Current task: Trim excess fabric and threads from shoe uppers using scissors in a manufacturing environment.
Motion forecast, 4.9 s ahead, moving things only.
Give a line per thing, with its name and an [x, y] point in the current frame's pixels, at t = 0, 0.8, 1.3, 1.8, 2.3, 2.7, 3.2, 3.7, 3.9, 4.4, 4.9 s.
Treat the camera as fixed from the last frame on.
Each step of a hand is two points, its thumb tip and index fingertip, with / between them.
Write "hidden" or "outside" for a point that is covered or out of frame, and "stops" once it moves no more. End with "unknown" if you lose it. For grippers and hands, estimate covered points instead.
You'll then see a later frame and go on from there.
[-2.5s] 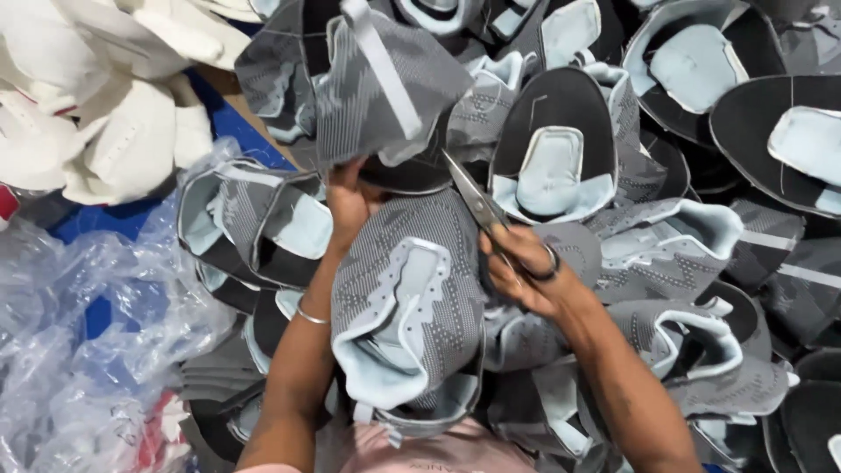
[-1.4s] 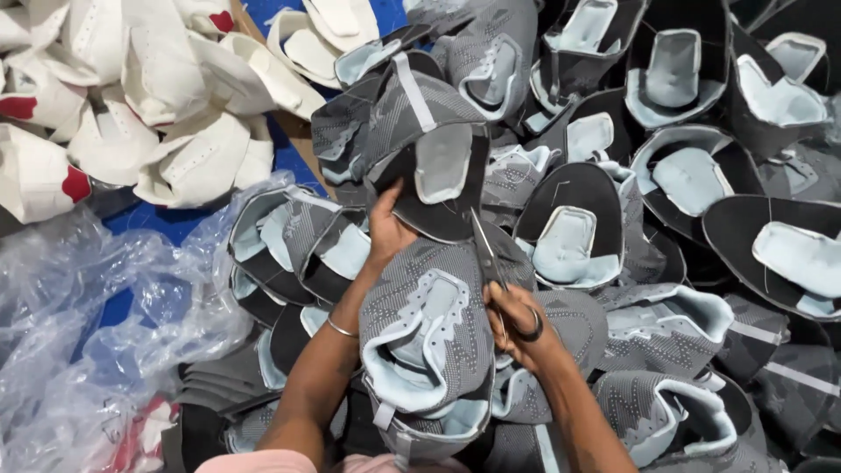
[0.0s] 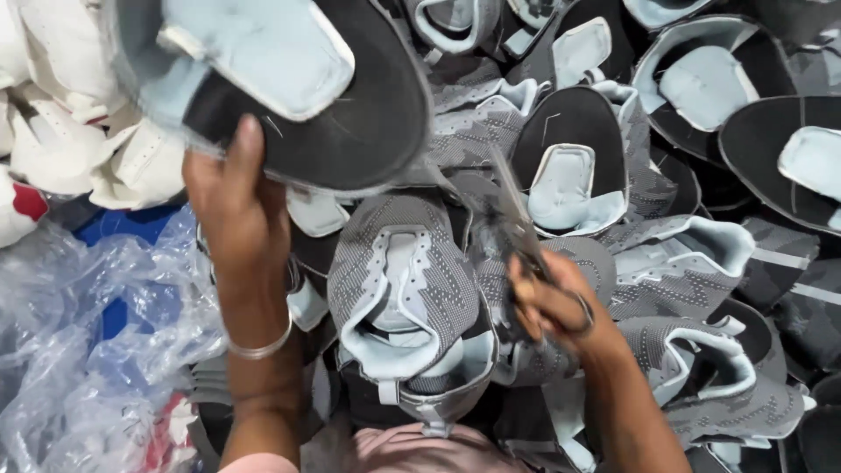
metal scissors with black handles: [523, 239] [529, 268] [600, 280] [584, 295] [535, 308] [520, 333] [521, 309] [530, 308] [524, 305] [525, 299] [516, 309]
grey shoe upper with black and pale blue lining: [276, 79] [381, 202] [483, 269] [489, 252] [499, 248] [504, 258] stops
grey knit shoe upper with eyelets: [401, 282] [298, 235] [366, 206] stops
left hand: [250, 131]/[255, 96] [344, 215]/[331, 204] [446, 254]/[438, 234] [447, 260]/[427, 212] [509, 260]/[509, 231] [505, 225]/[498, 220] [506, 232]/[499, 227] [511, 246]/[507, 241] [508, 247]/[501, 244] [504, 245]/[502, 239] [491, 223]/[484, 224]
right hand: [513, 288]/[511, 278] [497, 314]/[501, 303] [577, 293]/[569, 289] [545, 321]/[545, 306] [533, 335]/[515, 337] [535, 371]/[506, 372] [545, 334]/[503, 344] [537, 341]/[517, 347] [533, 343]/[517, 347] [538, 336]/[514, 340] [561, 332]/[506, 340]

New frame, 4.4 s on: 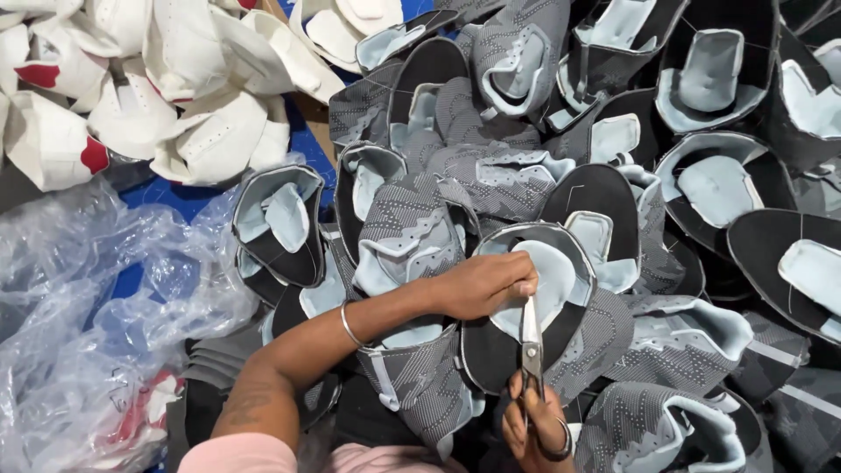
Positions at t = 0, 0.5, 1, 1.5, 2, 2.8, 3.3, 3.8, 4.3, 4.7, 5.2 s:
metal scissors with black handles: [531, 355] [526, 355] [548, 358] [581, 329] [619, 345] [651, 383] [597, 341] [600, 323] [599, 313] stops
grey shoe upper with black and pale blue lining: [527, 305] [528, 304] [527, 297] [515, 298] [491, 291] [505, 324] [496, 296] stops
left hand: [530, 288]/[528, 285] [524, 266]/[516, 267] [523, 256]/[519, 241] [523, 297]/[513, 231] [498, 277]/[553, 246] [549, 329]/[585, 319] [514, 288]/[526, 275] [518, 291]/[507, 268] [522, 296]/[520, 262] [519, 294]/[530, 258] [501, 299]/[501, 293]
right hand: [538, 392]/[512, 394] [566, 384]/[510, 384] [538, 396]/[526, 391] [545, 348]/[545, 358] [568, 364]/[569, 356] [570, 390]/[592, 362] [538, 354]/[557, 345] [541, 331]/[554, 334] [551, 323]/[558, 333] stops

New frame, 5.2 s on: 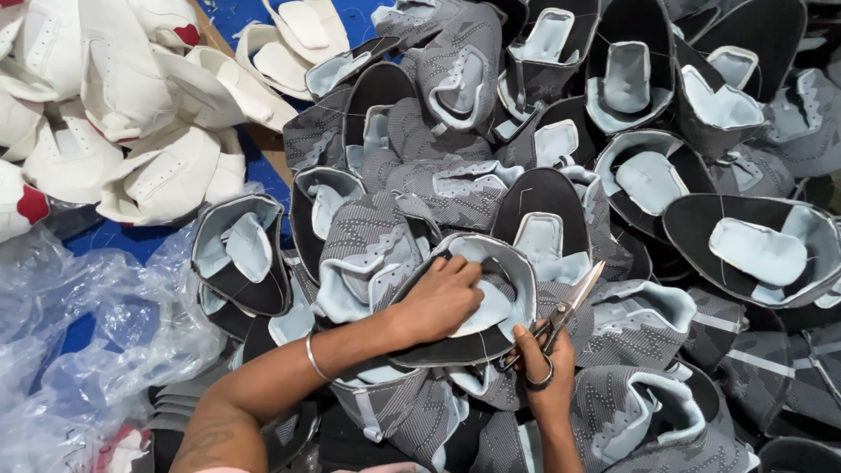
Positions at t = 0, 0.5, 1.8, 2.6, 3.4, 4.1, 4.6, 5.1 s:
metal scissors with black handles: [561, 313] [563, 314] [564, 313] [562, 313] [553, 324] [505, 387] [500, 392] [503, 398]
left hand: [469, 310]/[468, 304] [482, 300]/[477, 295] [485, 310]/[475, 303] [484, 309]/[474, 303] [469, 288]/[464, 288] [462, 316]/[461, 308] [463, 283]/[464, 271] [467, 286]/[468, 282]
right hand: [519, 328]/[527, 335] [522, 327]/[529, 335] [523, 328]/[529, 333] [521, 327]/[528, 332] [517, 345]/[525, 348] [525, 407]/[496, 427] [498, 427]/[486, 436] [480, 426]/[497, 418]

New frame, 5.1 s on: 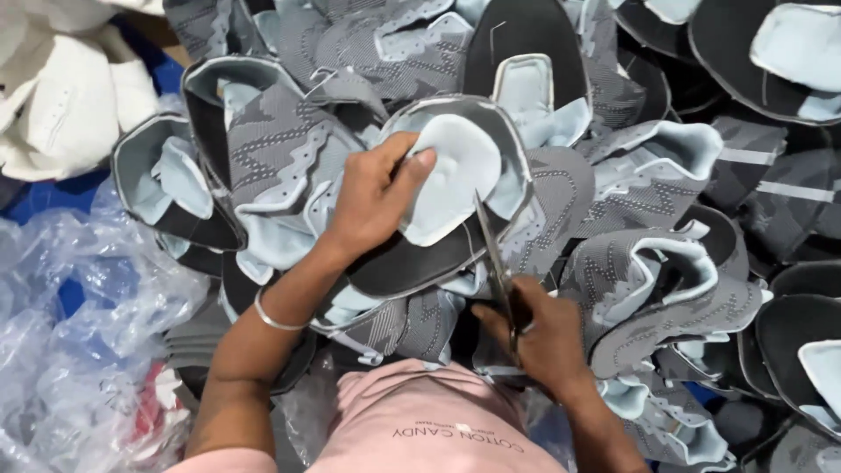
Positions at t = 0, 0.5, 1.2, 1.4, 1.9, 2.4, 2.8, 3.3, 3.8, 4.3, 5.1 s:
metal scissors with black handles: [499, 273] [506, 234] [526, 234] [531, 229] [524, 222] [532, 235] [522, 235] [528, 231] [566, 230] [535, 203] [486, 297]
grey shoe upper with black and pale blue lining: [444, 194] [451, 196] [453, 198] [452, 201] [450, 204] [454, 202] [458, 202] [456, 201] [471, 201] [457, 202] [455, 189]
left hand: [429, 159]/[432, 148] [426, 169]/[442, 153] [427, 170]/[439, 149] [428, 173]/[439, 151] [426, 176]/[438, 156] [424, 171]/[436, 156] [431, 173]/[443, 158] [430, 172]/[442, 158] [447, 188]/[456, 150] [419, 198]/[420, 184] [425, 227]/[423, 220]
right hand: [475, 311]/[495, 293] [487, 266]/[534, 224] [539, 254]/[556, 233] [547, 249]/[565, 221] [548, 236]/[558, 205] [542, 256]/[559, 231] [536, 260]/[553, 231] [556, 256]/[560, 239] [522, 256]/[540, 248] [509, 240]/[511, 225] [534, 310]/[489, 349]

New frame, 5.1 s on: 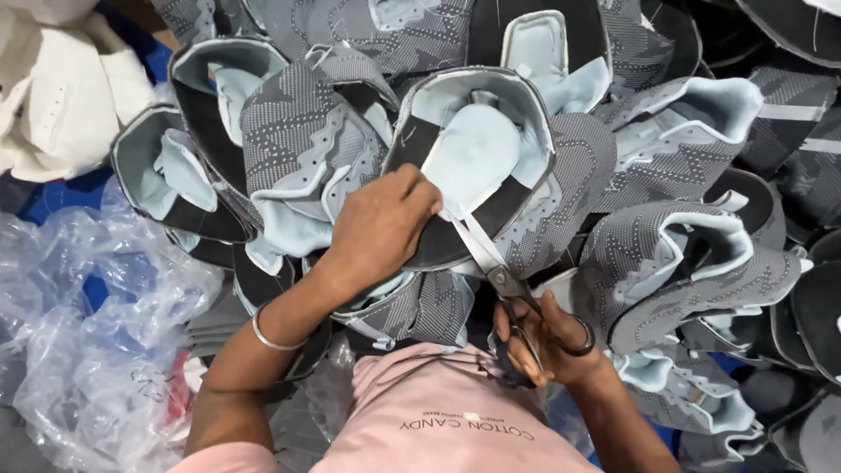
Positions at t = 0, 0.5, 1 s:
metal scissors with black handles: [502, 279] [515, 263] [493, 263]
left hand: [435, 208]/[433, 200] [429, 195]/[426, 190] [421, 201]/[419, 191]
right hand: [553, 291]/[506, 331] [542, 298]/[505, 320] [492, 298]/[479, 310]

